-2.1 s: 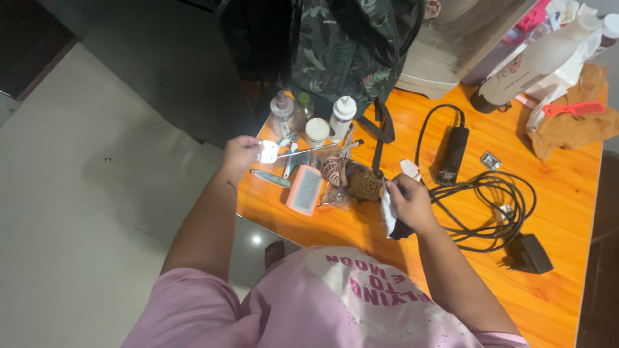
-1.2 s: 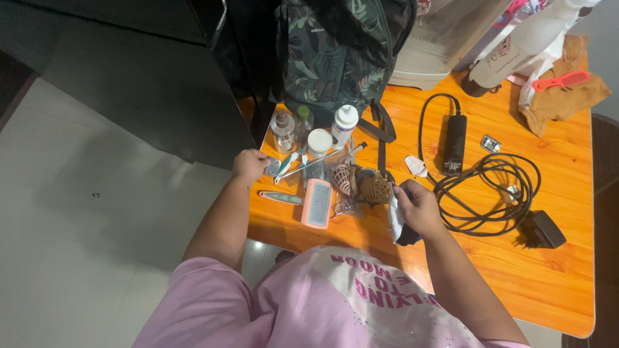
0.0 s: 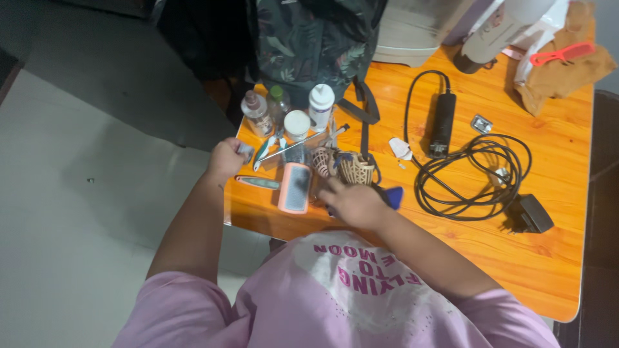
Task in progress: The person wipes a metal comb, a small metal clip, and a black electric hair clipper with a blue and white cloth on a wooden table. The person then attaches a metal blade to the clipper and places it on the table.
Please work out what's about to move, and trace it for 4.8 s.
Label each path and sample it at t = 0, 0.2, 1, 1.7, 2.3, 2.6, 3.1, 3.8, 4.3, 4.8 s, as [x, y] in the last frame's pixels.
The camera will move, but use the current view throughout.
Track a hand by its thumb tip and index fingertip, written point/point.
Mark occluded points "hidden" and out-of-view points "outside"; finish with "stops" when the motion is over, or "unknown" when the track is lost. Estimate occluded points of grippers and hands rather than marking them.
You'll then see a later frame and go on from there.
blue and white cloth: [387, 197] [363, 185] [371, 196] [436, 208] [559, 163] [528, 162] [517, 162] [512, 159] [545, 182] [525, 168]
silver metal clipper blade: [245, 152] [273, 156] hidden hidden [293, 162] stops
silver metal clipper blade: [481, 124] [481, 124] [481, 124] [481, 124] [481, 124] [485, 118] [478, 122] [506, 116] [493, 150] hidden
pink slicker brush: [295, 188] [296, 188] [315, 199] [310, 180] stops
left hand: [248, 155]/[244, 147] [274, 159]/[273, 148] [293, 171]/[298, 169] [297, 160]/[303, 159] [429, 136]/[436, 130] [459, 137]/[465, 131] [466, 126]/[468, 122] [468, 115]/[471, 112] [485, 156]/[499, 149] [495, 175]/[509, 169]
right hand: [334, 210]/[323, 196] [316, 199]/[283, 194] [324, 214]/[299, 211] [383, 200]/[375, 193] [507, 142]/[508, 137] [480, 129]/[495, 116] [470, 132]/[496, 119] [521, 118]/[511, 122] [589, 167]/[601, 154] [516, 176]/[528, 166]

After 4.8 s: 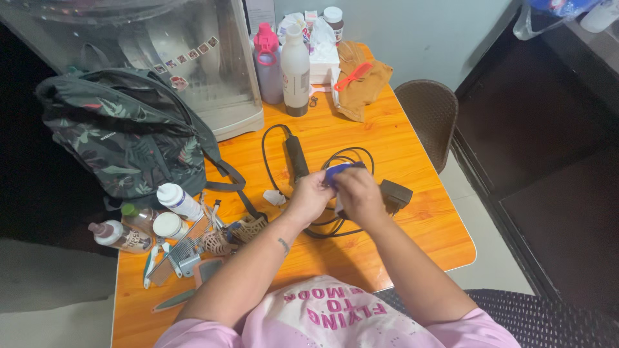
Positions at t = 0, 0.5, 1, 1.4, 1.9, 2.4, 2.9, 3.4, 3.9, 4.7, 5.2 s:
blue and white cloth: [340, 176] [343, 173] [342, 172] [348, 167] [354, 199] [345, 194] [357, 187] [358, 188] [331, 175] [333, 190] [345, 180]
silver metal clipper blade: hidden hidden hidden hidden [329, 166] [344, 170] [333, 174] [337, 174] [330, 169] [319, 160] [324, 161]
left hand: [336, 188]/[342, 179] [338, 188]/[342, 180] [339, 184]/[345, 173] [339, 184]/[346, 172] [325, 173]/[329, 162] [327, 179]/[326, 161] [329, 173]/[334, 170] [335, 176]/[341, 173] [323, 168]/[326, 166] [322, 166]/[322, 151] [320, 164]/[320, 148]
right hand: [341, 184]/[339, 175] [343, 191]/[334, 177] [345, 189]/[337, 175] [347, 185]/[339, 170] [365, 172]/[364, 161] [355, 169]/[360, 158] [375, 161]/[372, 156] [384, 149]/[376, 147] [335, 185]/[330, 170] [337, 177]/[331, 164] [351, 174]/[341, 161]

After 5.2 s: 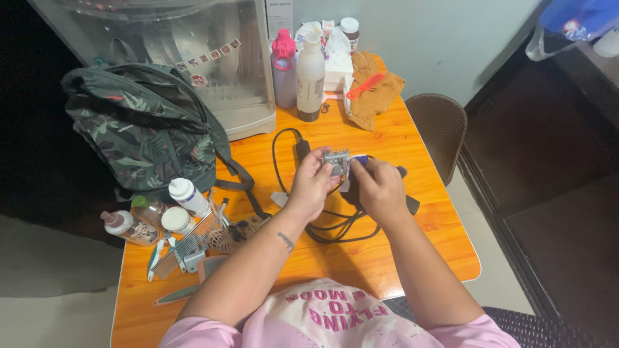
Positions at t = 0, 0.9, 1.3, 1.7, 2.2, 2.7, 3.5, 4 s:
blue and white cloth: [356, 181] [351, 201] [351, 202] [354, 192] [357, 187] [346, 216] [348, 186] [351, 206]
left hand: [332, 165]/[332, 149] [333, 171]/[329, 157] [330, 162]/[335, 160] [333, 162]/[336, 161] [334, 161]/[336, 161] [320, 156]/[322, 153] [328, 163]/[327, 160] [329, 163]/[326, 161]
right hand: [363, 176]/[354, 161] [357, 176]/[354, 165] [357, 177]/[352, 167] [361, 180]/[352, 163] [364, 178]/[353, 164] [359, 189]/[349, 180] [356, 186]/[350, 176] [357, 185]/[348, 174]

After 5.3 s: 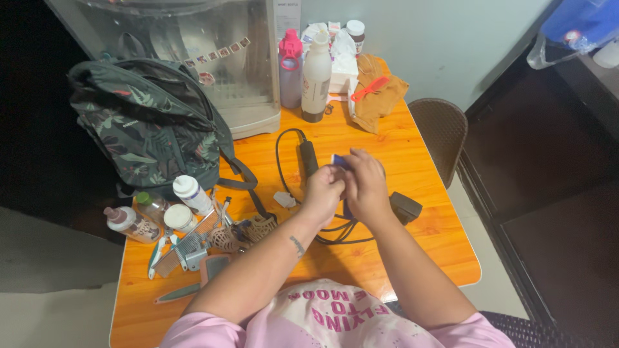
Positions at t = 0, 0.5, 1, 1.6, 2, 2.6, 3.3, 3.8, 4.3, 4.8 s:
blue and white cloth: [343, 174] [352, 193] [362, 186] [350, 179] [370, 169] [339, 167] [340, 171] [353, 207] [336, 181] [313, 182]
silver metal clipper blade: hidden hidden [350, 171] [340, 175] [333, 165] [329, 154] [328, 158] [340, 173] hidden hidden
left hand: [346, 177]/[348, 169] [353, 176]/[354, 164] [346, 177]/[339, 166] [343, 179]/[350, 169] [332, 169]/[334, 155] [323, 157]/[326, 146] [322, 158]/[326, 149] [343, 178]/[348, 168] [333, 179]/[336, 168] [314, 180]/[313, 169]
right hand: [350, 174]/[350, 159] [369, 162]/[356, 156] [354, 169]/[355, 158] [349, 160]/[345, 142] [382, 143]/[376, 137] [343, 182]/[335, 170] [346, 183]/[339, 171] [346, 165]/[341, 154] [339, 162]/[342, 153] [323, 154]/[320, 153]

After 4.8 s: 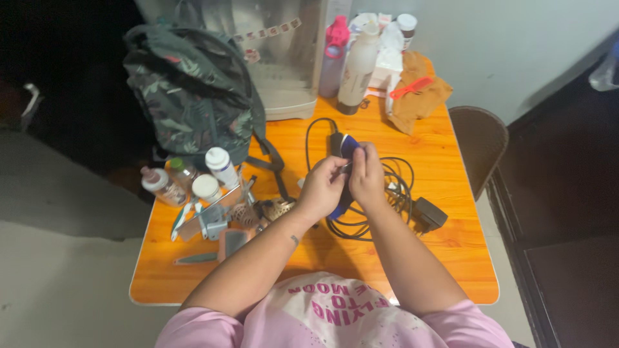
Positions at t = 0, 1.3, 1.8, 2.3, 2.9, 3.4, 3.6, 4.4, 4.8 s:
blue and white cloth: [345, 176] [307, 260] [346, 264] [413, 252] [423, 256] [431, 250] [434, 248] [446, 245] [450, 201]
small white and metal clipper blade: [392, 188] [392, 188] [392, 188] [392, 188] [392, 188] [392, 188] [392, 188] [422, 193] [440, 188]
left hand: [346, 174]/[347, 163] [219, 223]/[218, 217] [258, 201]/[255, 196] [344, 203]/[349, 203] [397, 205]/[398, 181] [409, 196]/[413, 188] [408, 174]/[407, 175] [425, 185]/[431, 183] [442, 183]/[448, 180]
right hand: [359, 149]/[356, 148] [284, 237]/[290, 232] [330, 234]/[337, 227] [398, 230]/[397, 215] [409, 239]/[411, 224] [420, 234]/[424, 221] [422, 235]/[425, 221] [447, 227]/[451, 216] [470, 189]/[479, 172]

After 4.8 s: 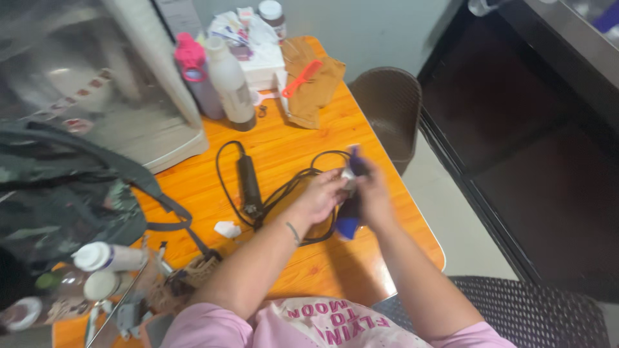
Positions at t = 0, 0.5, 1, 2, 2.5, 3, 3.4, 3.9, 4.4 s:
blue and white cloth: [351, 198] [283, 209] [216, 256] [133, 319] [205, 274] [291, 286] [336, 264] [330, 254] [344, 251]
small white and metal clipper blade: [347, 179] [269, 189] [203, 237] [83, 307] [105, 323] [119, 321] [119, 321] [119, 321] hidden
black corded hair clipper: [250, 186] [250, 186] [250, 186] [250, 186] [250, 186] [250, 186] [250, 186] [250, 185] [260, 163]
left hand: [341, 178]/[347, 172] [256, 194]/[267, 186] [209, 255]/[193, 231] [111, 297]/[95, 277] [128, 316]/[118, 301] [187, 259]/[185, 255] [221, 204]/[224, 199] [254, 190]/[259, 188] [253, 179]/[250, 154]
right hand: [363, 180]/[368, 158] [292, 208]/[288, 182] [207, 218]/[193, 222] [138, 312]/[113, 295] [206, 259]/[199, 251] [287, 270]/[281, 257] [340, 250]/[338, 240] [342, 254]/[337, 238] [353, 246]/[355, 234]

